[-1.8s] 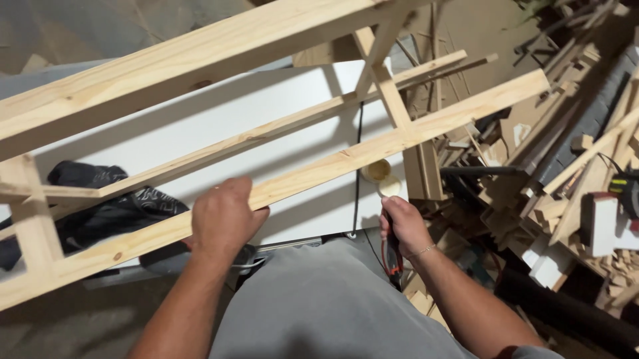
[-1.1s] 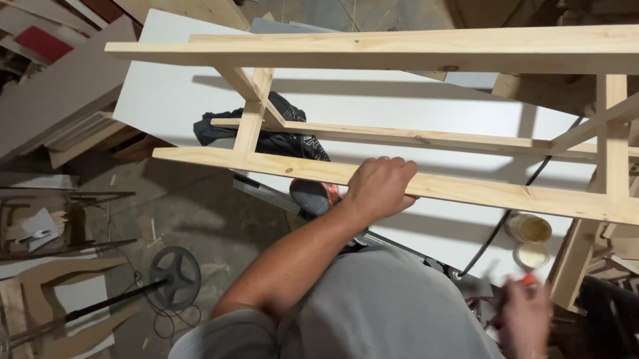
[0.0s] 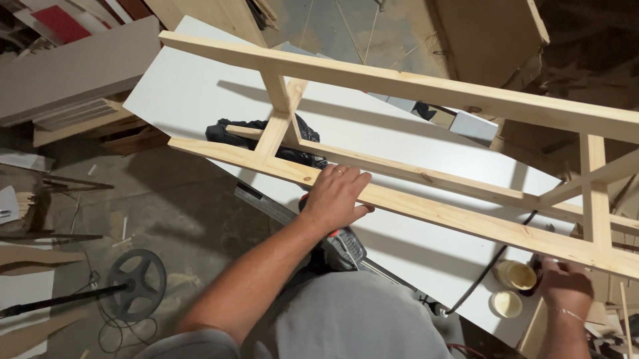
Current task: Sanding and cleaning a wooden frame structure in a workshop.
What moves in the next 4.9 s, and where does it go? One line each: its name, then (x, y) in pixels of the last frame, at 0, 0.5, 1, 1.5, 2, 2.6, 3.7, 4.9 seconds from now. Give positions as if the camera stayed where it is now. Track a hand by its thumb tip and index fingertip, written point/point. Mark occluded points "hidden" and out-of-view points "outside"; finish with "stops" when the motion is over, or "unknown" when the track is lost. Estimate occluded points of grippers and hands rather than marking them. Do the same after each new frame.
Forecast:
light pine wooden frame: (424, 160) (407, 162) (391, 151) (345, 128) (309, 112) (287, 103) (290, 93) (266, 96)
black and orange orbital sander: (318, 221) (318, 221) (318, 221) (308, 213) (314, 214) (277, 205) (275, 156) (251, 147)
red and black utility knife: (536, 269) (534, 250) (533, 232) stops
left hand: (372, 209)/(365, 182) (368, 222)/(374, 177) (246, 82)/(222, 29) (239, 75)/(217, 60) (232, 74)/(231, 55) (237, 72)/(240, 63) (253, 77)/(246, 62) (239, 57)/(235, 56)
right hand: (553, 263)/(549, 270) (438, 236)/(459, 218) (395, 208)/(401, 180) (292, 223)/(292, 192) (290, 208)/(301, 198) (242, 194)/(263, 179) (234, 141)/(267, 105) (214, 138)/(237, 101)

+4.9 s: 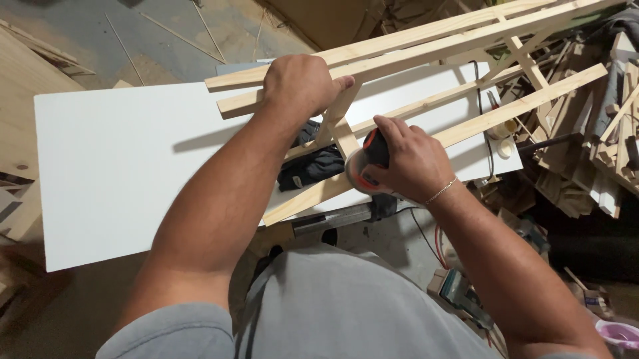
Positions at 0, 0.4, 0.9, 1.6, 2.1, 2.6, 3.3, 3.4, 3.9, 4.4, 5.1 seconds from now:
light pine wooden frame: (434, 92) (437, 89) (435, 81) (447, 85) (459, 85) (442, 93) (446, 95) (451, 103) (467, 90) (448, 82) (443, 85)
black and orange orbital sander: (371, 163) (347, 169) (392, 162) (378, 159) (374, 159) (376, 159) (376, 158) (380, 157) (392, 170) (383, 162) (380, 165)
left hand: (355, 79)/(314, 87) (355, 78)/(315, 84) (354, 75)/(313, 85) (352, 73)/(313, 80) (347, 89)/(310, 81) (361, 98)/(322, 90) (356, 97)/(321, 80) (356, 97)/(319, 82) (356, 90)/(317, 79) (348, 82)/(317, 72) (351, 85)/(314, 73)
right hand: (372, 170)/(376, 120) (347, 182)/(345, 128) (388, 174)/(396, 128) (380, 172)/(376, 121) (384, 176)/(367, 129) (390, 176)/(368, 135) (392, 180)/(373, 137) (396, 180)/(377, 134) (400, 190)/(391, 141) (385, 178)/(383, 125) (381, 181)/(377, 131)

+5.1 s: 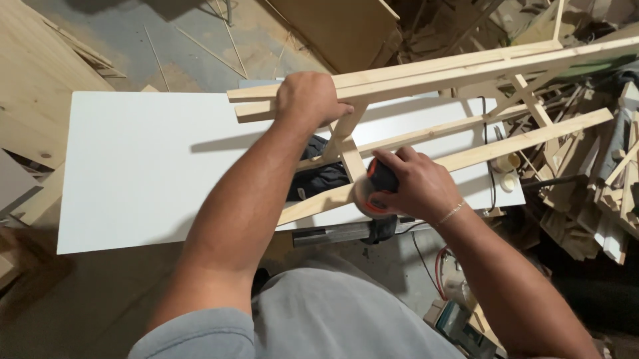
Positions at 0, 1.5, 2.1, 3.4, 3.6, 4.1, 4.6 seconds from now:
black and orange orbital sander: (377, 186) (372, 167) (356, 167) (357, 159) (362, 164) (369, 162) (363, 159)
right hand: (375, 202)/(376, 154) (376, 178)/(372, 135) (363, 177)/(355, 133) (361, 170)/(355, 127) (366, 173)/(361, 131) (373, 172)/(369, 129) (367, 169)/(363, 126)

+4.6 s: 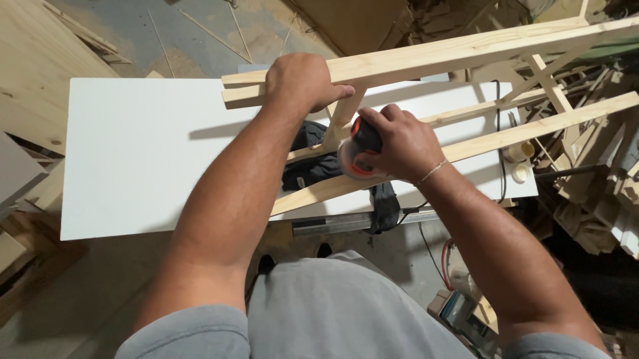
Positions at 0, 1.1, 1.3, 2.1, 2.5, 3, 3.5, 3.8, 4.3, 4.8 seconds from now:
black and orange orbital sander: (361, 149) (378, 168) (373, 170) (362, 156) (355, 142) (301, 182) (342, 179) (403, 160) (413, 156) (399, 164)
left hand: (354, 90)/(315, 89) (354, 88)/(314, 86) (355, 87)/(315, 84) (359, 79)/(316, 88) stops
right hand: (365, 160)/(362, 114) (381, 180)/(374, 133) (378, 182)/(369, 133) (363, 167)/(360, 121) (357, 157)/(354, 107) (300, 204)/(290, 159) (339, 191)/(343, 145) (397, 170)/(415, 123) (415, 166)/(427, 118) (404, 176)/(409, 133)

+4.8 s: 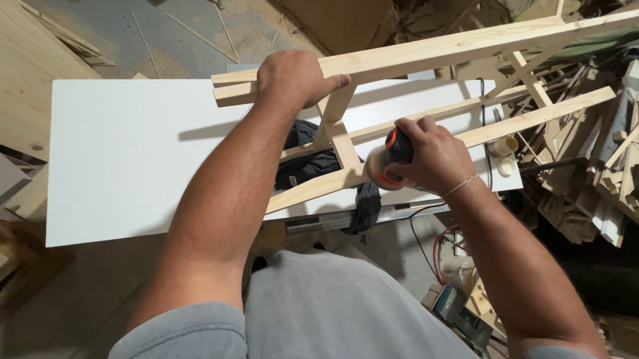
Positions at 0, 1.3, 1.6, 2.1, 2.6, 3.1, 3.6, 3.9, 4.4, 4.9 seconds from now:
black and orange orbital sander: (390, 159) (386, 178) (385, 179) (386, 179) (389, 160) (358, 144) (359, 147) (358, 146) (361, 140) (363, 148)
right hand: (395, 171)/(399, 128) (390, 193)/(388, 146) (388, 193)/(386, 148) (390, 194)/(387, 147) (392, 173)/(394, 131) (364, 161)/(360, 115) (364, 162)/(361, 117) (363, 161)/(361, 117) (365, 160)/(368, 115) (367, 163)/(367, 117)

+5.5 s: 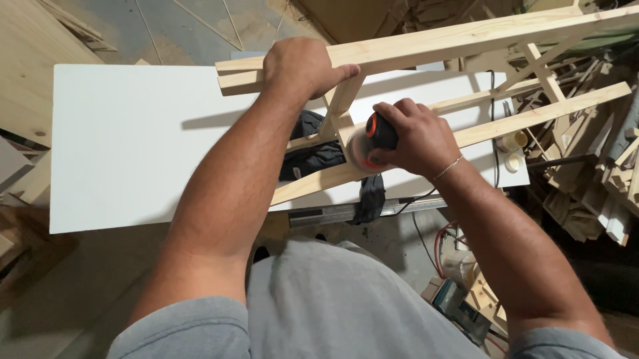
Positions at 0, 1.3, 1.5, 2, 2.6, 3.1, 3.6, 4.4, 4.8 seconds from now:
black and orange orbital sander: (374, 142) (375, 143) (372, 141) (364, 147) (360, 152) (418, 155) (375, 167) (363, 143) (353, 136)
right hand: (377, 158)/(378, 110) (378, 160)/(380, 111) (374, 160)/(378, 111) (368, 162)/(370, 114) (366, 168)/(362, 122) (415, 169)/(430, 119) (376, 183)/(374, 138) (367, 154)/(368, 112) (357, 150)/(357, 101)

